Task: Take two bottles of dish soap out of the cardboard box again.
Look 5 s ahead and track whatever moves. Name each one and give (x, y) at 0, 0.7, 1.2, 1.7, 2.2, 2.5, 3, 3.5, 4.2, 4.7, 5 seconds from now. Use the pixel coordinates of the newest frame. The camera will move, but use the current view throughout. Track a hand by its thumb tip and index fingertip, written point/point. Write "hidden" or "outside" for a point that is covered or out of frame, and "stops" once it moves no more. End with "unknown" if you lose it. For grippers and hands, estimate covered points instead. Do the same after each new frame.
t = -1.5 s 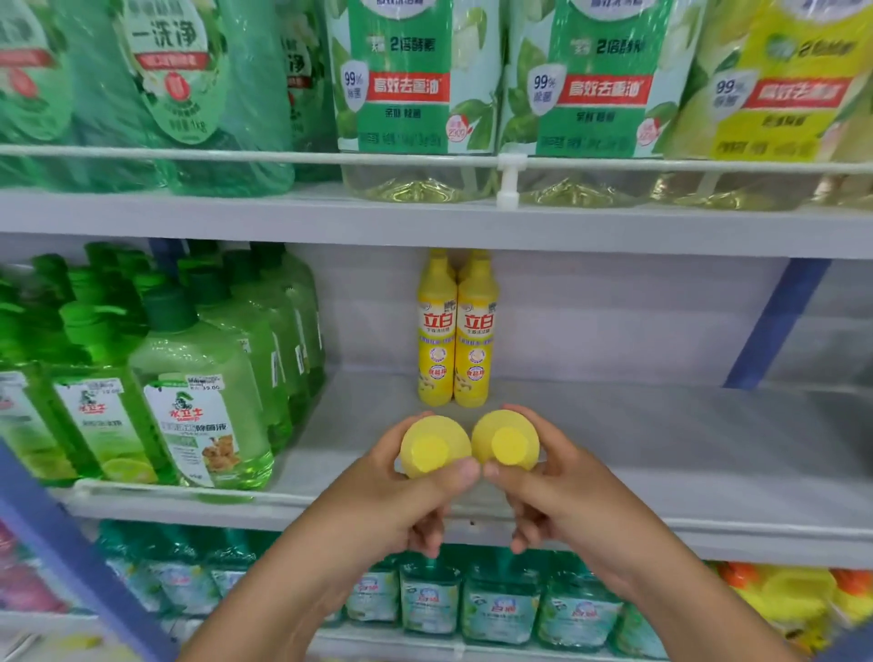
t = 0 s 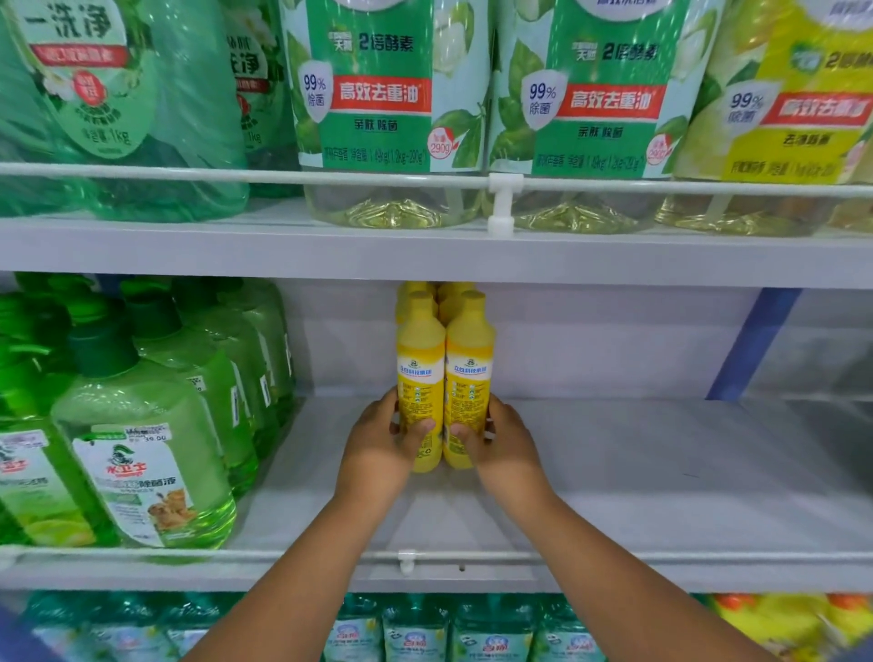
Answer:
left hand: (434, 418)/(422, 394) (426, 436)/(420, 414) (426, 434)/(418, 413) (430, 437)/(417, 413) (432, 441)/(420, 415) (435, 442)/(423, 411) (428, 430)/(415, 404) (426, 423)/(414, 399) (434, 420)/(411, 395) (434, 368)/(417, 331) (438, 379)/(417, 338)
right hand: (453, 426)/(452, 407) (441, 438)/(455, 413) (450, 439)/(453, 420) (443, 439)/(461, 413) (444, 434)/(456, 412) (447, 437)/(456, 410) (450, 428)/(462, 407) (450, 425)/(465, 399) (444, 420)/(470, 400) (450, 370)/(460, 334) (448, 380)/(460, 344)

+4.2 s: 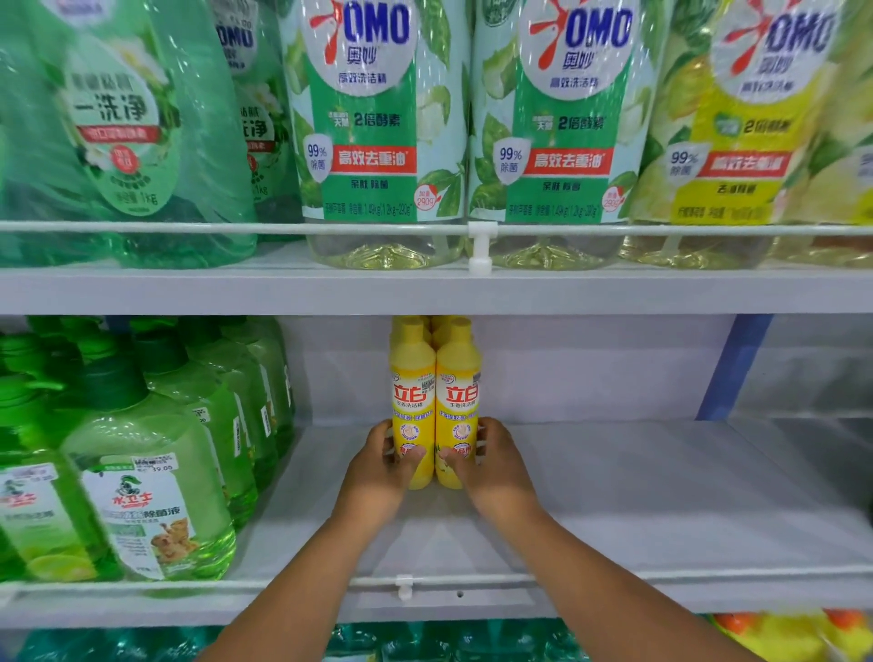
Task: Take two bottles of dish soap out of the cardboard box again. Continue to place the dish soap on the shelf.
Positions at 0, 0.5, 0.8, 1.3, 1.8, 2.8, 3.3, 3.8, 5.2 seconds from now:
left hand: (429, 445)/(407, 422) (428, 395)/(411, 359) (432, 405)/(412, 366) (420, 451)/(409, 423) (471, 562)/(447, 504) outside outside outside outside
right hand: (439, 446)/(464, 426) (443, 396)/(452, 361) (442, 405)/(453, 371) (449, 454)/(481, 422) (520, 575)/(538, 517) outside unknown

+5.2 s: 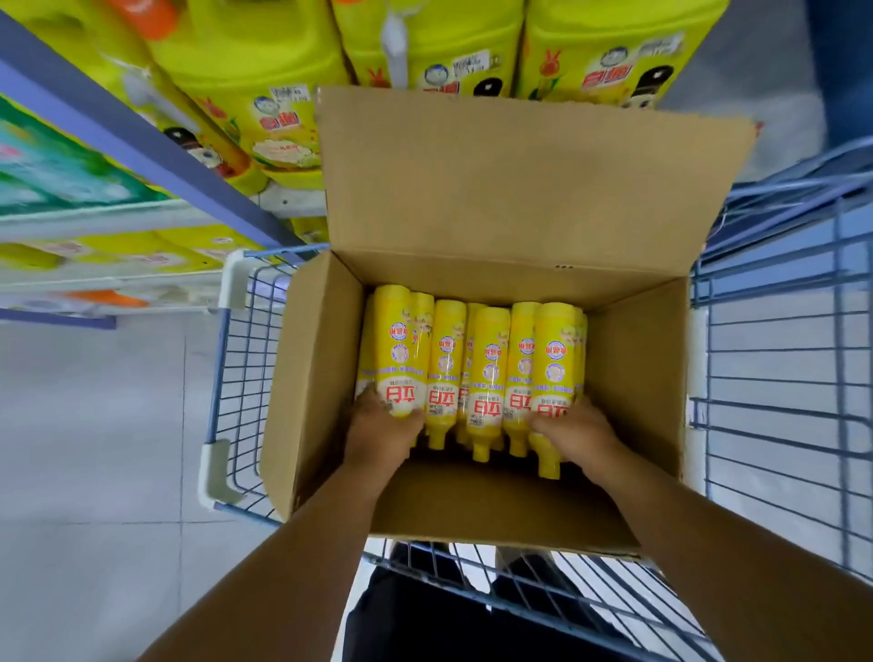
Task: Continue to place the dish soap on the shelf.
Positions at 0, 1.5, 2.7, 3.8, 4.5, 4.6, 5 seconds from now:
yellow dish soap bottle: (397, 362) outside hidden hidden hidden hidden hidden
yellow dish soap bottle: (554, 379) outside hidden hidden hidden hidden hidden

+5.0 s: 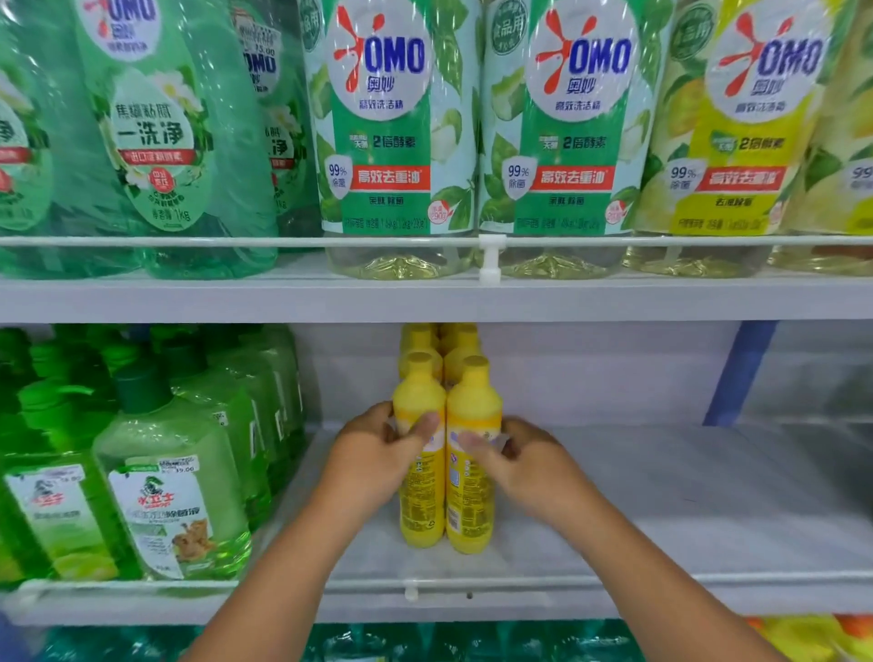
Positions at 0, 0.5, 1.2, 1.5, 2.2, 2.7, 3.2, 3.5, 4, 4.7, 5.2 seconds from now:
yellow dish soap bottle: (472, 456) (470, 440) stops
left hand: (436, 414)/(422, 426) (431, 501)/(421, 447) (427, 496)/(423, 467) (428, 494)/(421, 466) (433, 493)/(426, 467) (430, 494)/(423, 467) (426, 495)/(418, 458) (435, 496)/(417, 456) (435, 500)/(414, 461) (439, 439)/(391, 393) (437, 425)/(423, 389)
right hand: (461, 435)/(475, 440) (455, 492)/(466, 465) (459, 496)/(466, 464) (457, 496)/(469, 463) (458, 492)/(464, 471) (454, 496)/(471, 466) (453, 490)/(463, 462) (453, 496)/(465, 460) (455, 494)/(462, 465) (460, 445)/(497, 401) (455, 421)/(467, 390)

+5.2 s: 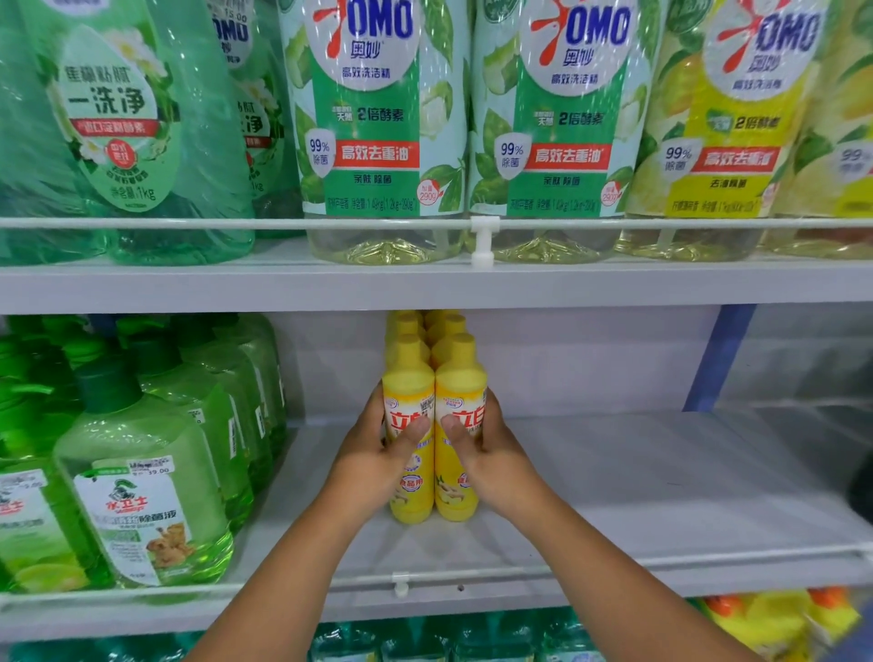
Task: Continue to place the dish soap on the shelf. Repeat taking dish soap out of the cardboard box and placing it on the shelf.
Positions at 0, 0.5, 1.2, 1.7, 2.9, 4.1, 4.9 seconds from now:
left hand: (425, 417)/(410, 381) (421, 450)/(404, 418) outside outside outside outside outside
right hand: (444, 412)/(455, 381) (452, 457)/(466, 428) outside outside outside outside outside

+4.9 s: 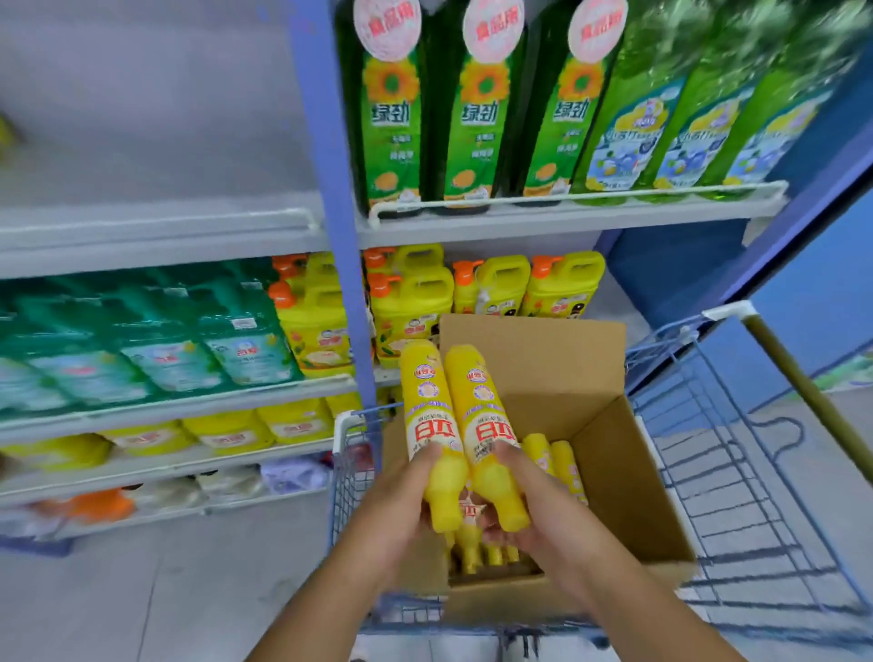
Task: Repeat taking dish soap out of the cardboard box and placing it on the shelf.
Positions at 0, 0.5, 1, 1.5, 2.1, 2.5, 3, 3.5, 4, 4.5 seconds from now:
yellow dish soap bottle: (432, 430) (179, 442) outside outside outside outside outside outside outside outside
yellow dish soap bottle: (484, 430) (280, 416) outside outside outside outside outside outside outside outside
left hand: (449, 439)/(455, 456) (163, 458)/(213, 481) outside outside outside outside outside outside outside outside
right hand: (493, 441)/(466, 475) (291, 437)/(286, 475) outside outside outside outside outside outside outside outside

